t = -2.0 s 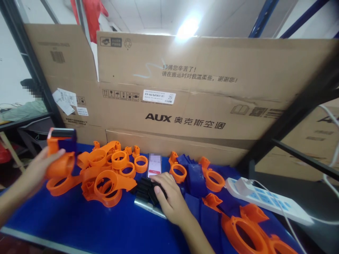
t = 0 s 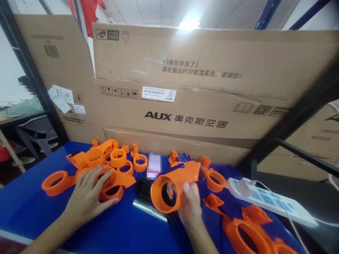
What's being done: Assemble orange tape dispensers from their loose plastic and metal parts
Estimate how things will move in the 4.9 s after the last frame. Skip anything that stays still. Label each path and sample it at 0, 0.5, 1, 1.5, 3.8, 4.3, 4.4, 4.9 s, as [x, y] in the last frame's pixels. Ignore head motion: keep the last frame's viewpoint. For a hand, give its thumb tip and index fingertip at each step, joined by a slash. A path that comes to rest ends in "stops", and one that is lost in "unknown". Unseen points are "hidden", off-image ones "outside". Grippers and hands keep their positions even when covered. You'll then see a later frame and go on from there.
orange tape dispenser body: [174, 186] [173, 185] [175, 185] [175, 183] [173, 182] [159, 196] [160, 196] [152, 191]
orange tape dispenser with roller: [81, 159] [81, 159] [88, 180] [99, 215] [100, 204] stops
orange dispenser frame with ring: [113, 180] [113, 182] [113, 182] [113, 182] [67, 158] [71, 158] stops
blue plastic guard plate: [174, 167] [174, 168] [174, 168] hidden [171, 168] [166, 173] [166, 173] [161, 178]
black plastic roller: hidden hidden hidden hidden hidden [172, 168] [174, 169] [157, 160]
left hand: [112, 193]/[111, 171] [80, 147]/[83, 143] unknown
right hand: [184, 180]/[178, 179] [184, 181]/[178, 180] [184, 179]/[179, 176] [183, 178]/[179, 177] [182, 177]/[177, 176] [164, 174]/[163, 171] stops

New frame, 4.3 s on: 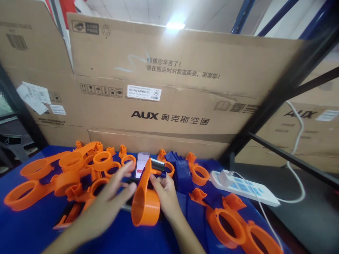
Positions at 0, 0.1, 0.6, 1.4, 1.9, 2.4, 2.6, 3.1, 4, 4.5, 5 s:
orange tape dispenser body: [145, 196] [146, 195] [139, 191] [137, 201] [121, 197] [132, 205] [136, 209] [144, 206] [145, 211] [135, 208] [137, 210]
blue plastic guard plate: [152, 172] [152, 172] [148, 177] [143, 181] [156, 179] [190, 167] [183, 171] [181, 168] stops
small blue plastic side cover: [164, 173] [165, 173] [159, 171] [149, 168] [127, 160] [142, 170] [148, 173] [154, 174] [151, 176] [150, 175] [148, 173]
black plastic roller: [158, 166] [160, 167] [144, 159] [141, 165] [140, 168] [140, 170] [140, 171] [146, 173] [142, 176] [141, 175] [139, 173]
left hand: [129, 180]/[129, 162] [145, 184]/[143, 165] [142, 170]/[143, 166] [140, 166]/[141, 170] [119, 160]/[133, 160] unknown
right hand: [150, 173]/[149, 170] [152, 172]/[150, 169] [152, 171]/[151, 171] [149, 174]/[146, 183] [160, 167]/[156, 173] [194, 171]/[196, 158] [189, 173]/[189, 161] [162, 178]/[159, 164] [153, 183]/[149, 167] stops

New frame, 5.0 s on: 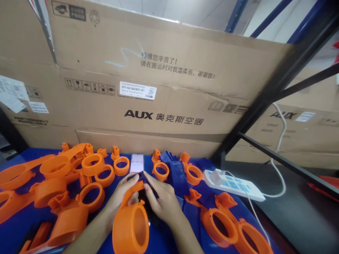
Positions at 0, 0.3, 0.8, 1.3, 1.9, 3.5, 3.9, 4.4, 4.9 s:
orange tape dispenser body: [130, 219] [131, 219] [133, 221] [116, 213] [129, 217] [123, 202] [143, 183] [110, 205] [84, 183]
orange tape dispenser with roller: [63, 226] [63, 226] [63, 226] [63, 226] [63, 226] [63, 226] [63, 226] outside outside
small blue plastic side cover: [143, 177] [158, 177] hidden hidden hidden hidden hidden hidden hidden
black plastic roller: [133, 178] [133, 176] [137, 181] [156, 174] hidden hidden hidden hidden hidden
left hand: [139, 174]/[142, 180] [138, 176]/[139, 176] [140, 178]/[141, 176] [128, 171]/[132, 171] [132, 174]/[134, 173] [112, 165]/[118, 168] [123, 180]/[130, 170] outside/[60, 243] unknown
right hand: [148, 186]/[143, 172] [163, 176]/[159, 181] [161, 181]/[157, 177] [154, 180]/[153, 175] [152, 194]/[149, 189] [138, 211]/[135, 190] [148, 197]/[150, 174] [108, 232]/[111, 196] [95, 194]/[90, 179]

